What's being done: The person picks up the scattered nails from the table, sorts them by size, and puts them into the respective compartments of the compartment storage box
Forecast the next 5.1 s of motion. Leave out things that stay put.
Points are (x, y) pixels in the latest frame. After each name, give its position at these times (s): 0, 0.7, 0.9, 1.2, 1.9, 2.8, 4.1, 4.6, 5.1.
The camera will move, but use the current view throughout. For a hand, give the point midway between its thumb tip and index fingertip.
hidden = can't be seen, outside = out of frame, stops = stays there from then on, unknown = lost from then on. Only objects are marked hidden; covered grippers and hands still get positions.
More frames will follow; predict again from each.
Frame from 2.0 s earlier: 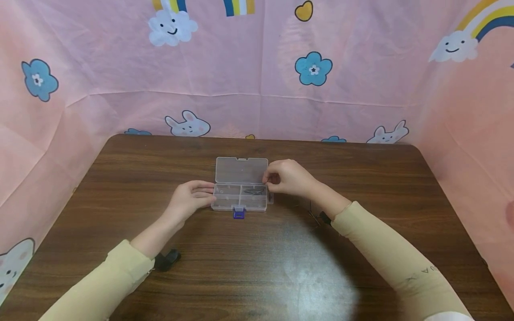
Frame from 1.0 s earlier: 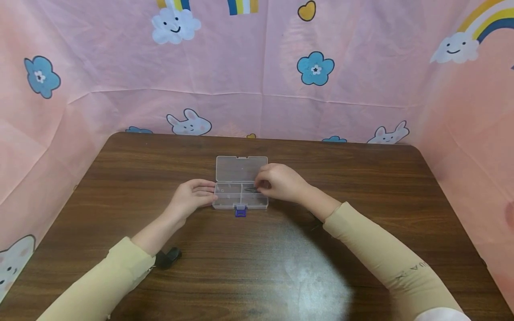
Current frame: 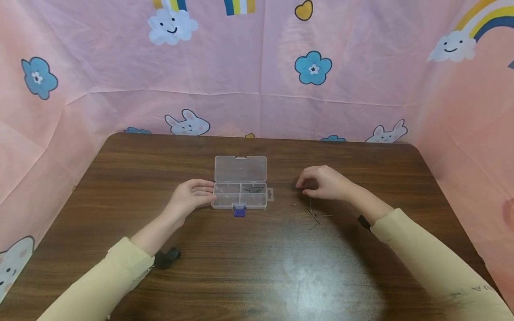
long metal nail: (311, 203) (311, 203) (311, 203) (311, 203) (309, 199) (305, 193) (264, 186) (254, 187) (251, 188)
right hand: (292, 190) (302, 198) (301, 198) (301, 198) (302, 200) (300, 192) (262, 186) (251, 186) (249, 186)

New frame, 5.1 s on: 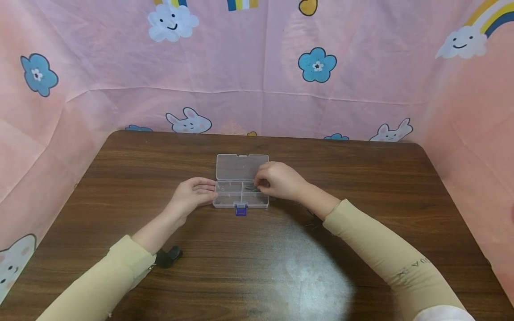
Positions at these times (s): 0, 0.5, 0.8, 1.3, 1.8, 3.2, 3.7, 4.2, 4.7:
long metal nail: (326, 215) (326, 215) (326, 215) (326, 215) (326, 215) (325, 214) (322, 214) (313, 206) (300, 195)
right hand: (251, 186) (252, 185) (261, 182) (284, 186) (303, 196) (315, 215) (315, 212) (307, 206) (293, 194)

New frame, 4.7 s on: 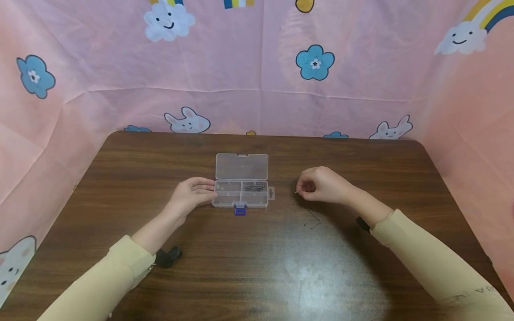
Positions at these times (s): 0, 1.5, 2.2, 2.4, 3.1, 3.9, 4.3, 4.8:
long metal nail: (299, 193) (256, 183) (251, 186) (251, 186) hidden hidden hidden hidden
right hand: (292, 193) (253, 180) (245, 185) (244, 186) (255, 186) (286, 197) (298, 202) (302, 210)

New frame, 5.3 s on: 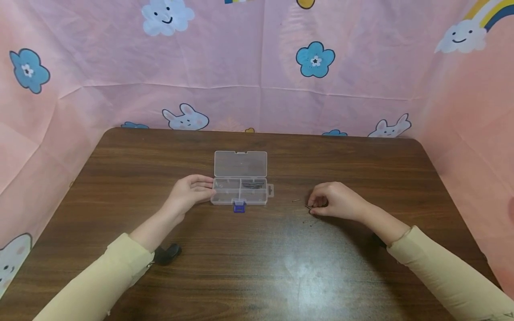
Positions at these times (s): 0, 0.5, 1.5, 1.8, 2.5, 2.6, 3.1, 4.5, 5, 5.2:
long metal nail: (310, 210) (308, 207) (281, 189) (265, 184) (248, 184) (248, 183) (248, 185) hidden hidden hidden
right hand: (302, 210) (302, 207) (275, 188) (261, 183) (245, 182) (244, 183) (243, 183) (283, 196) (286, 199) (286, 199)

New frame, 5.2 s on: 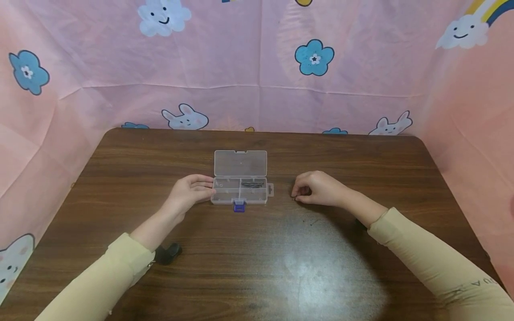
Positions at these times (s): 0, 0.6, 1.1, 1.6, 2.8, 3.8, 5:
short metal nail: (294, 199) (292, 197) (274, 186) (259, 188) (257, 194) stops
right hand: (286, 198) (286, 196) (269, 186) (254, 188) (259, 191) (291, 212) (298, 216)

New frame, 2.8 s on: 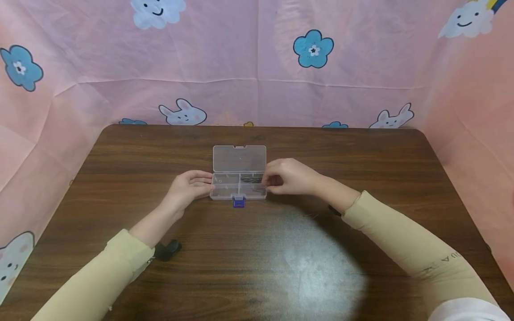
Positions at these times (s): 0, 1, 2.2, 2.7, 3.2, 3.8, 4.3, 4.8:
short metal nail: hidden (297, 207) (304, 211) (302, 210) (296, 200) (272, 184) (257, 184) (254, 188)
right hand: (258, 187) (291, 208) (298, 212) (297, 211) (290, 200) (265, 184) (251, 184) (248, 189)

